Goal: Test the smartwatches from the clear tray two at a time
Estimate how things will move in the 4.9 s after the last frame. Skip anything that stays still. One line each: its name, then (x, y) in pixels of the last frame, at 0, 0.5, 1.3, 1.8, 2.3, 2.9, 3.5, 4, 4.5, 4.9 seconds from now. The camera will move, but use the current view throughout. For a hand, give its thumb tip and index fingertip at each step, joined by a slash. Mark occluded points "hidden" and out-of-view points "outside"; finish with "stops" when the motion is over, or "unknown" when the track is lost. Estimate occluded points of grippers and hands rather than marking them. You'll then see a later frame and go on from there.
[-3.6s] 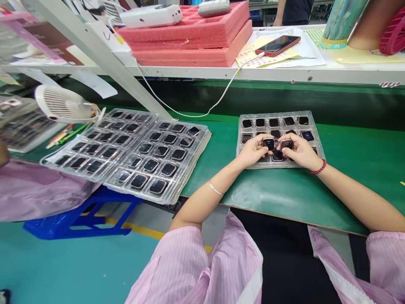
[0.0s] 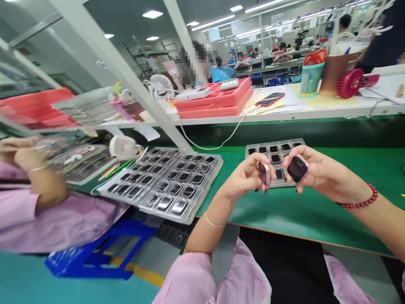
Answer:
square smartwatch with pink case: (264, 174) (270, 166) (268, 167) (261, 165) (248, 162) (267, 163) (267, 163) (270, 160) (274, 163) (275, 164)
square smartwatch with pink case: (297, 169) (331, 269) (287, 163) (302, 165) (328, 169) (285, 163) (284, 164) (283, 160) (281, 165) (280, 164)
left hand: (267, 187)/(269, 167) (272, 172)/(271, 160) (272, 168)/(273, 163) unknown

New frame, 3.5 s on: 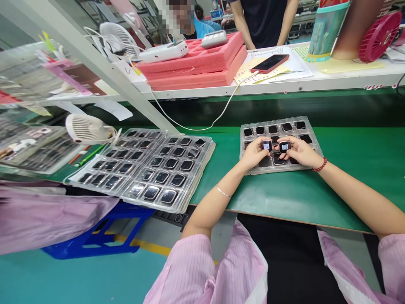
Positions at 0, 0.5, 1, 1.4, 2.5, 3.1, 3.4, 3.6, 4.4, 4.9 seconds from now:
square smartwatch with pink case: (266, 146) (270, 143) (275, 147) (275, 148) (268, 148) (253, 153) (249, 156) stops
square smartwatch with pink case: (285, 147) (284, 143) (281, 148) (281, 148) (285, 148) (274, 145) (264, 159) hidden hidden hidden
square smartwatch with pink case: (278, 159) (278, 159) (278, 159) (278, 159) (278, 159) (278, 159) (278, 159) (279, 158) (274, 144) (279, 147)
square smartwatch with pink case: (294, 160) (294, 160) (294, 160) (294, 160) (294, 160) (295, 158) (296, 157) (296, 157) (289, 142) (292, 144)
left hand: (269, 153)/(271, 141) (272, 146)/(272, 135) (276, 154)/(276, 140) (277, 154)/(276, 141) (271, 151)/(273, 141) (254, 149)/(255, 149) (260, 153)/(262, 149) (279, 159)/(277, 153) (278, 145)/(280, 134) (282, 149)/(282, 136)
right hand: (284, 154)/(277, 142) (282, 147)/(277, 135) (280, 154)/(278, 143) (280, 154)/(277, 144) (283, 152)/(277, 142) (272, 156)/(268, 142) (278, 153)/(277, 153) (292, 153)/(295, 153) (292, 143)/(286, 135) (293, 147)/(288, 140)

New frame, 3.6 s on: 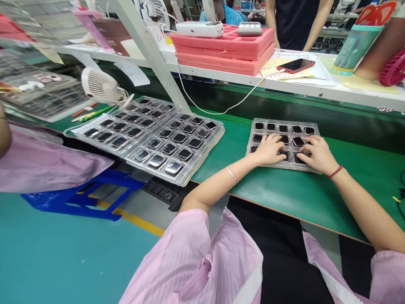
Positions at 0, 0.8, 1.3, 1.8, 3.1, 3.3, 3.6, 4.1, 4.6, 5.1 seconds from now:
square smartwatch with pink case: (284, 155) (283, 141) (287, 145) (286, 144) stops
square smartwatch with pink case: (300, 158) (297, 142) (301, 144) (299, 143) (301, 149) stops
left hand: (283, 157)/(282, 152) (287, 144)/(290, 134) (290, 147)/(291, 137) (287, 146)/(290, 139) (286, 150)/(289, 145) (287, 150)/(289, 145) (287, 150)/(289, 145) (285, 151)/(289, 146) (285, 151)/(289, 146) (288, 151)/(289, 143)
right hand: (296, 154)/(298, 155) (299, 144)/(295, 136) (300, 148)/(296, 141) (299, 146)/(294, 139) (295, 151)/(294, 146) (295, 152)/(293, 147) (295, 153)/(293, 147) (295, 153)/(293, 147) (295, 153)/(293, 147) (295, 154)/(293, 143)

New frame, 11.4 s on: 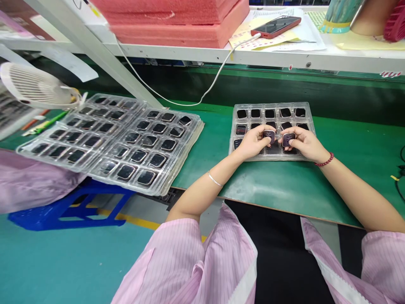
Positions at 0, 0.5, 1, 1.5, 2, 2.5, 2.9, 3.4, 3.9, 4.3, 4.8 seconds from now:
left hand: (273, 140)/(275, 132) (273, 140)/(276, 132) (274, 140)/(276, 133) (273, 141)/(276, 134) (272, 142)/(275, 131) (271, 142)/(275, 130) (271, 142)/(274, 129) (272, 141)/(275, 130) (265, 144)/(275, 124) (270, 142)/(275, 126) (273, 141)/(276, 127)

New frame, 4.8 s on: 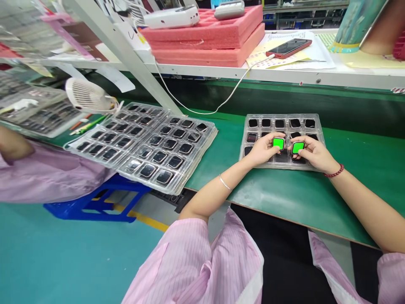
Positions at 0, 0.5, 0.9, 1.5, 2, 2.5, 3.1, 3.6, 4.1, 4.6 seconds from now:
left hand: (282, 149)/(285, 137) (279, 151)/(284, 136) (283, 150)/(284, 138) (287, 145)/(283, 145) (284, 141)/(285, 143) (281, 141)/(286, 140) (283, 143)/(286, 140) (283, 147)/(286, 141) stops

